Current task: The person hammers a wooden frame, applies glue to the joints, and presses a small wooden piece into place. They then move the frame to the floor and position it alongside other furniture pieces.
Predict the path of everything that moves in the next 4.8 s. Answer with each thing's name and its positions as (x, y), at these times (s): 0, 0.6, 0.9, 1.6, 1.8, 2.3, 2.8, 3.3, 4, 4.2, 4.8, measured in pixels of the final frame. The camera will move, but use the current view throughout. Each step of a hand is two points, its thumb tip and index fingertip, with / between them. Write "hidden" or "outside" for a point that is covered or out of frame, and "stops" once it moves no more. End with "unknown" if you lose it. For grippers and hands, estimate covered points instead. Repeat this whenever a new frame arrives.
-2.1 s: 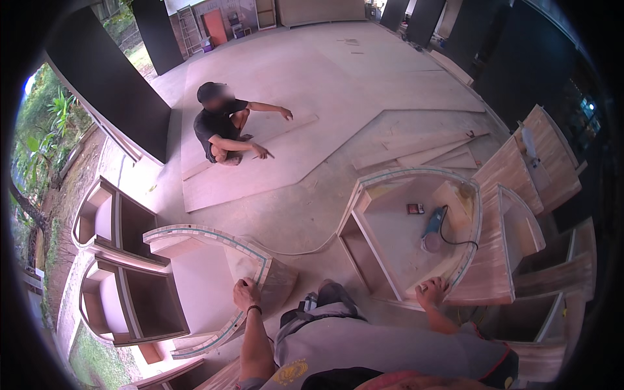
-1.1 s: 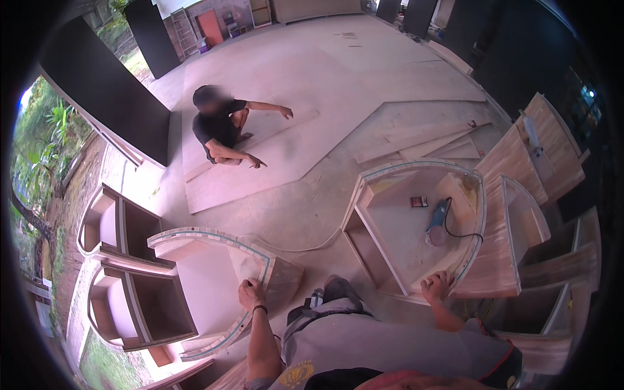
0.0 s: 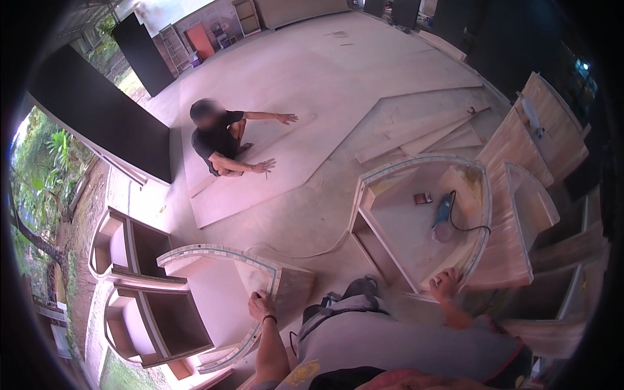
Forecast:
left hand: (259, 291)/(261, 297) (258, 289)/(246, 291) (243, 281)/(243, 293) (250, 287)/(245, 296) stops

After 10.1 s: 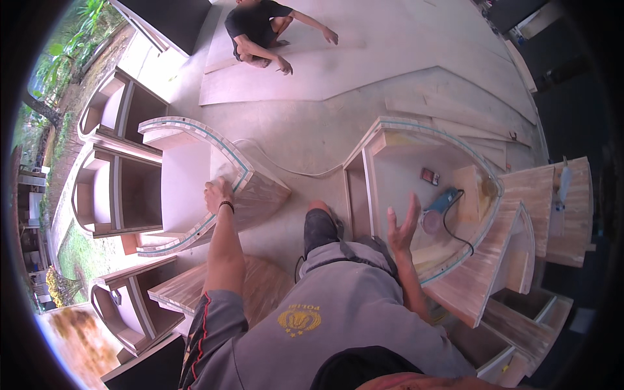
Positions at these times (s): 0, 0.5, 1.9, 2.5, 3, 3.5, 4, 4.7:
right hand: (392, 210)/(410, 193) (407, 155)/(431, 151) (355, 199)/(369, 178) (379, 220)/(392, 207) stops

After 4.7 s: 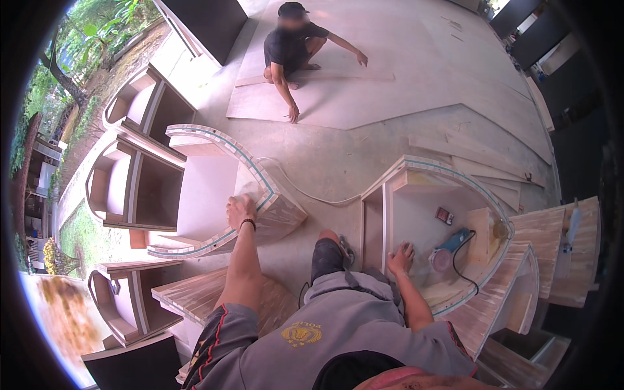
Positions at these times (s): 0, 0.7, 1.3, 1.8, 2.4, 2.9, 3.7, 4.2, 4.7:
right hand: (390, 254)/(407, 241) (390, 254)/(407, 241) (389, 253)/(406, 240) (391, 253)/(406, 240) (391, 253)/(407, 240) (391, 253)/(406, 241) (391, 250)/(406, 240) (392, 247)/(407, 240) (381, 234)/(400, 225)

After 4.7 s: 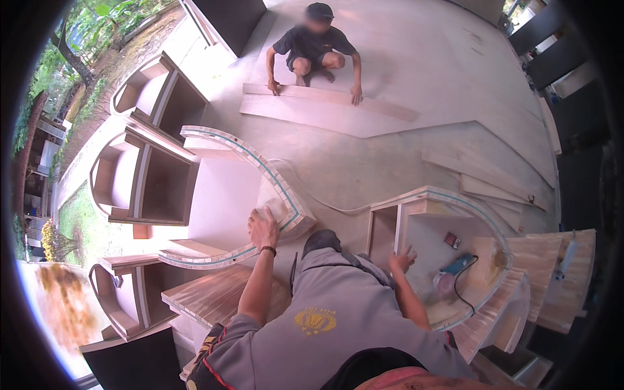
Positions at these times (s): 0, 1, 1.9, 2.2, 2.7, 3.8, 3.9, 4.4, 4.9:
right hand: (393, 252)/(411, 245) (368, 257)/(371, 257) (364, 255)/(366, 257) (367, 255)/(369, 256) (367, 256)/(369, 258) stops

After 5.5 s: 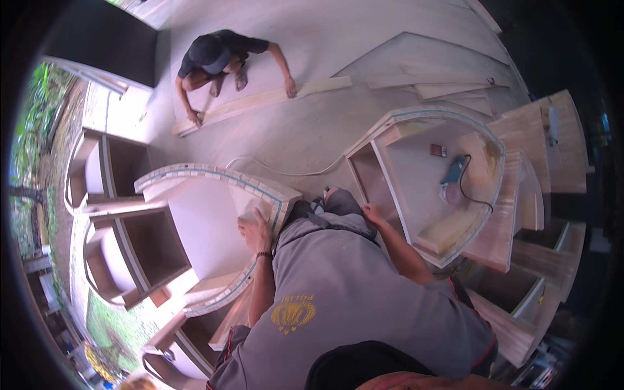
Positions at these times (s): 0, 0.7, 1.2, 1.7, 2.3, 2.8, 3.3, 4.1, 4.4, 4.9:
left hand: (256, 209)/(237, 219) (253, 209)/(236, 219) (253, 210)/(237, 219) (317, 177)/(294, 159) (429, 266)/(430, 258) (420, 289)/(418, 281) (445, 282)/(440, 276) (471, 298)/(468, 293) (478, 310)/(476, 307) (471, 328)/(470, 322)
right hand: (360, 206)/(362, 209) (358, 242)/(357, 245) (364, 255)/(367, 258) (373, 232)/(372, 237) (386, 289)/(386, 287) (393, 299)/(389, 299) (405, 309)/(399, 309) outside outside outside

